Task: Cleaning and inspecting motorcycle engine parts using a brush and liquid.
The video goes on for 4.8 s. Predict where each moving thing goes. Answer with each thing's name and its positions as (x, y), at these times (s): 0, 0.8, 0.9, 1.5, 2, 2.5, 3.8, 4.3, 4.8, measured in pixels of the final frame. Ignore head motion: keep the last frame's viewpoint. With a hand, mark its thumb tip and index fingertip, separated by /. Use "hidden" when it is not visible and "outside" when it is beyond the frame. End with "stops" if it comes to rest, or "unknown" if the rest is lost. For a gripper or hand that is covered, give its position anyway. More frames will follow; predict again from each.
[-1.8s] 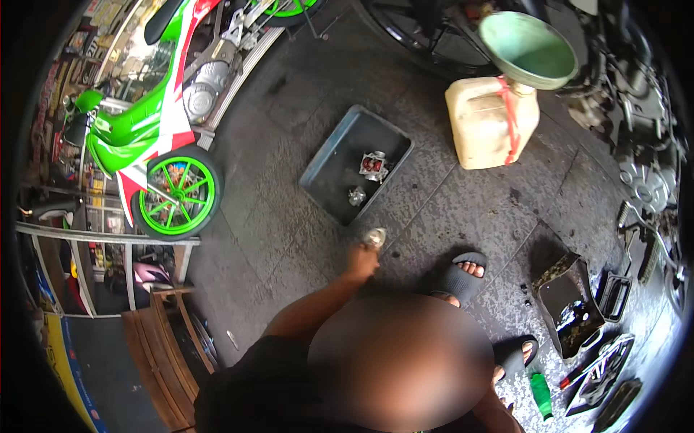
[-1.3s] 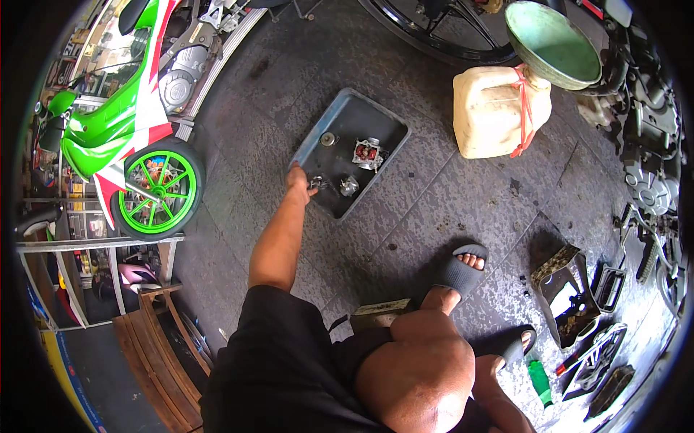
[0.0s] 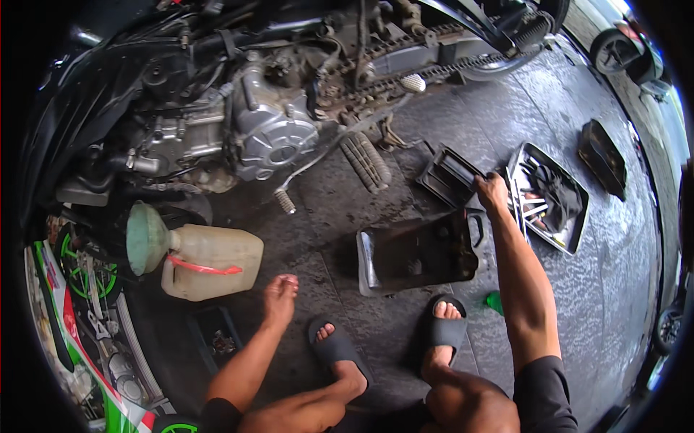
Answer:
rectangular metal engine cover: (450, 178) (401, 253) (393, 264) (308, 223) (323, 234) stops
green plastic bottle: (493, 301) (493, 301) (493, 301) (493, 301) (506, 307) (506, 307) (511, 303) (503, 296) (515, 296)
black carburetor slide with diaphragm: hidden hidden hidden (442, 233) (442, 233) (434, 239) (433, 250) (436, 254) (431, 250)
left hand: (291, 278)/(295, 279) (328, 215)/(363, 221) (352, 231)/(372, 229) (288, 231)/(295, 230) (409, 261)/(407, 242) (434, 243)/(430, 229) (422, 261)/(420, 244) stops
right hand: (476, 177)/(488, 178) (436, 234)/(437, 226) (420, 247)/(421, 237) (460, 293)/(458, 300) (517, 296)/(491, 298) (523, 293)/(497, 294) (515, 317)/(491, 316) (517, 290)/(496, 288) (508, 308)/(529, 283)

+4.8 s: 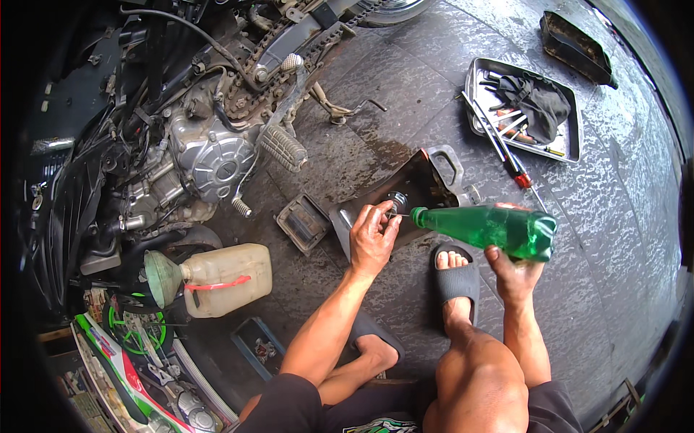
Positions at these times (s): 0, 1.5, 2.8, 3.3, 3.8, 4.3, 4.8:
green plastic bottle: (488, 228) (487, 239) (498, 215) (517, 234) (514, 229) stops
black carburetor slide with diaphragm: (395, 204) (401, 204) (398, 213) (409, 212) (419, 216) (419, 226) (417, 227)
left hand: (398, 218)/(392, 203) (395, 216)/(387, 202) (370, 204)/(378, 215) (403, 225)/(392, 209) (415, 232)/(402, 216) (401, 222)/(411, 214) (408, 229)/(404, 216)
right hand: (488, 244)/(511, 208) (466, 261)/(502, 221) (529, 212)/(518, 208) (521, 225)/(501, 227) (441, 240)/(444, 224) (428, 231)/(428, 220) (427, 225)/(428, 218)

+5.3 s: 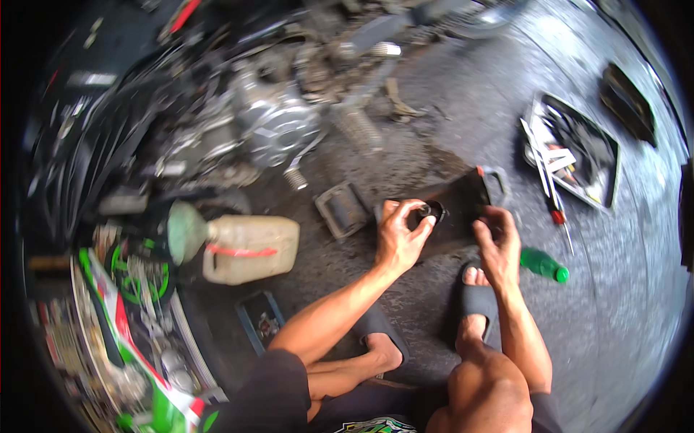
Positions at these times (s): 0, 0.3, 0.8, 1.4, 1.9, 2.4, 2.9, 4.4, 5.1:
rectangular metal engine cover: (344, 210) (344, 210) (344, 210) (344, 210) (344, 210) (344, 210) (348, 210) (424, 230) (414, 214)
black carburetor slide with diaphragm: (429, 212) (343, 259) (309, 362) (264, 333) hidden hidden hidden hidden hidden
small red-handled brush: hidden hidden hidden hidden hidden hidden (454, 211) (461, 212) (438, 206)
left hand: (428, 221)/(422, 208) (342, 264)/(338, 261) (311, 361)/(308, 364) (265, 331)/(262, 335) (263, 336)/(262, 342) (282, 326)/(279, 326) (334, 198)/(330, 205) (397, 192)/(406, 199) (380, 193)/(386, 188)
right hand: (480, 224)/(485, 213) (493, 222)/(490, 217) (467, 247)/(470, 249) (508, 257)/(508, 262) (510, 263)/(510, 266) (455, 238)/(458, 231) (451, 218)/(456, 215) (451, 220)/(454, 212) (442, 211)/(444, 207)

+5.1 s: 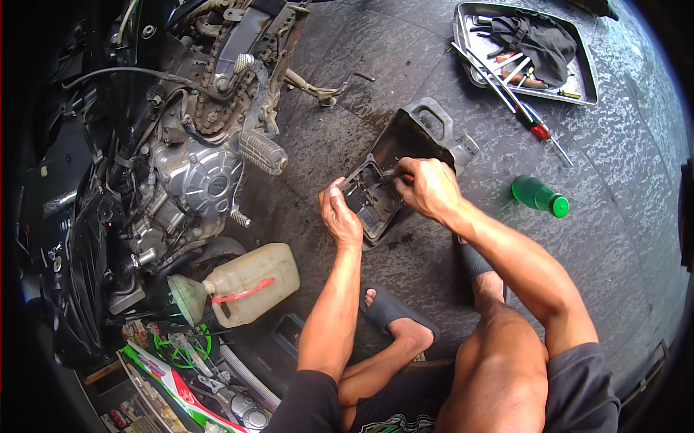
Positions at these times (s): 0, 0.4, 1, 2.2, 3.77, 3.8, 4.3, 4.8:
rectangular metal engine cover: (369, 198) (364, 197) (342, 194) (336, 187) (347, 203) (346, 205) (330, 191) (334, 190)
small red-handled brush: (395, 176) (382, 201) (398, 185) (387, 209) (371, 188) (374, 188) (371, 183) (368, 179)
left hand: (332, 189)/(340, 179) (322, 187)/(342, 175) (295, 199)/(316, 183) (296, 206)/(311, 190) (304, 185)/(326, 183) (302, 188)/(322, 185) (283, 192)/(304, 184) (284, 190)/(307, 182)
right hand: (400, 180)/(402, 174) (378, 214)/(378, 209) (403, 189)/(403, 184) (380, 207)/(384, 203) (369, 189)/(371, 182) (372, 187)/(375, 181) (397, 170)/(402, 170) (366, 180)/(365, 176)

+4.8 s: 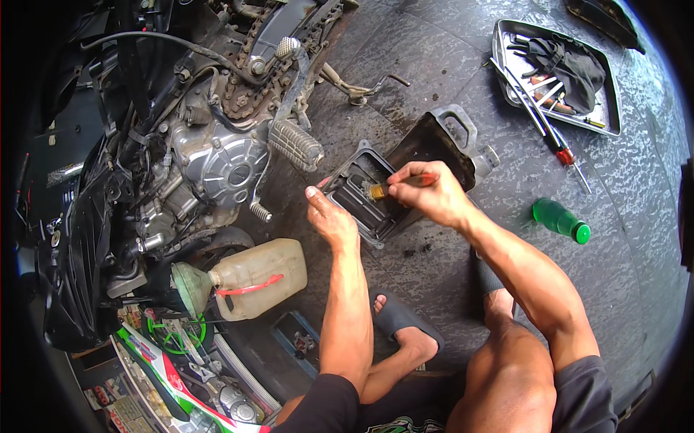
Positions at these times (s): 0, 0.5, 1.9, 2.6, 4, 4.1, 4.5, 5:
rectangular metal engine cover: (364, 193) (362, 191) (385, 211) (383, 203) stops
small red-handled brush: (399, 185) (410, 194) (403, 188) (417, 174) (414, 184) (413, 207) (421, 182) (417, 190)
left hand: (309, 187)/(331, 180) (307, 188)/(326, 180) (378, 154)/(380, 168) (344, 163)/(359, 171) (342, 168)/(351, 168) (340, 167)/(349, 167) (338, 174)/(349, 170) (348, 178)/(354, 174)
right hand: (397, 186)/(395, 182) (403, 200)/(400, 194) (407, 194)/(397, 182) (409, 182)/(408, 175) (409, 192)/(411, 185) (408, 204)/(406, 196) (416, 184)/(415, 183) (411, 191)/(413, 186)

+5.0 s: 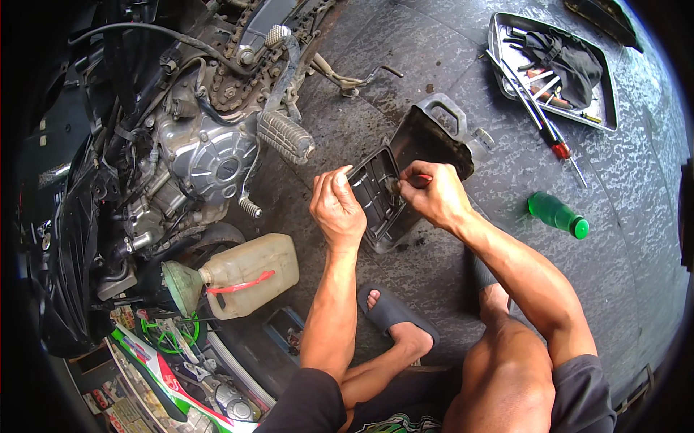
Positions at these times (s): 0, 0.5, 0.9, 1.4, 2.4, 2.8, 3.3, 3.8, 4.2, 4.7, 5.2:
rectangular metal engine cover: (375, 194) (373, 204) (371, 201) (374, 203) (360, 176) (371, 174) (363, 174) (366, 181) (374, 180) (390, 174) (383, 189)
small red-handled brush: (411, 183) (400, 194) (404, 173) (410, 146) (426, 153) (388, 183) (428, 211) (441, 179) (416, 194) (443, 171) (439, 204)
left hand: (339, 171)/(346, 167) (328, 157)/(341, 169) (326, 160)/(336, 169) (329, 159)/(343, 166) (304, 172)/(320, 158) (315, 170)/(335, 155) (296, 170)/(322, 156) (307, 174)/(326, 161) (336, 179)/(345, 162) (357, 193)/(358, 172) (329, 211)/(344, 185)
right hand: (404, 184)/(406, 179) (398, 192)/(395, 181) (424, 164)/(427, 160) (399, 146)/(399, 145) (419, 156)/(420, 153) (378, 180)/(377, 177) (419, 217)/(420, 208) (435, 183)/(437, 174) (414, 198)/(411, 185) (433, 172)/(431, 139) (415, 206)/(410, 177)

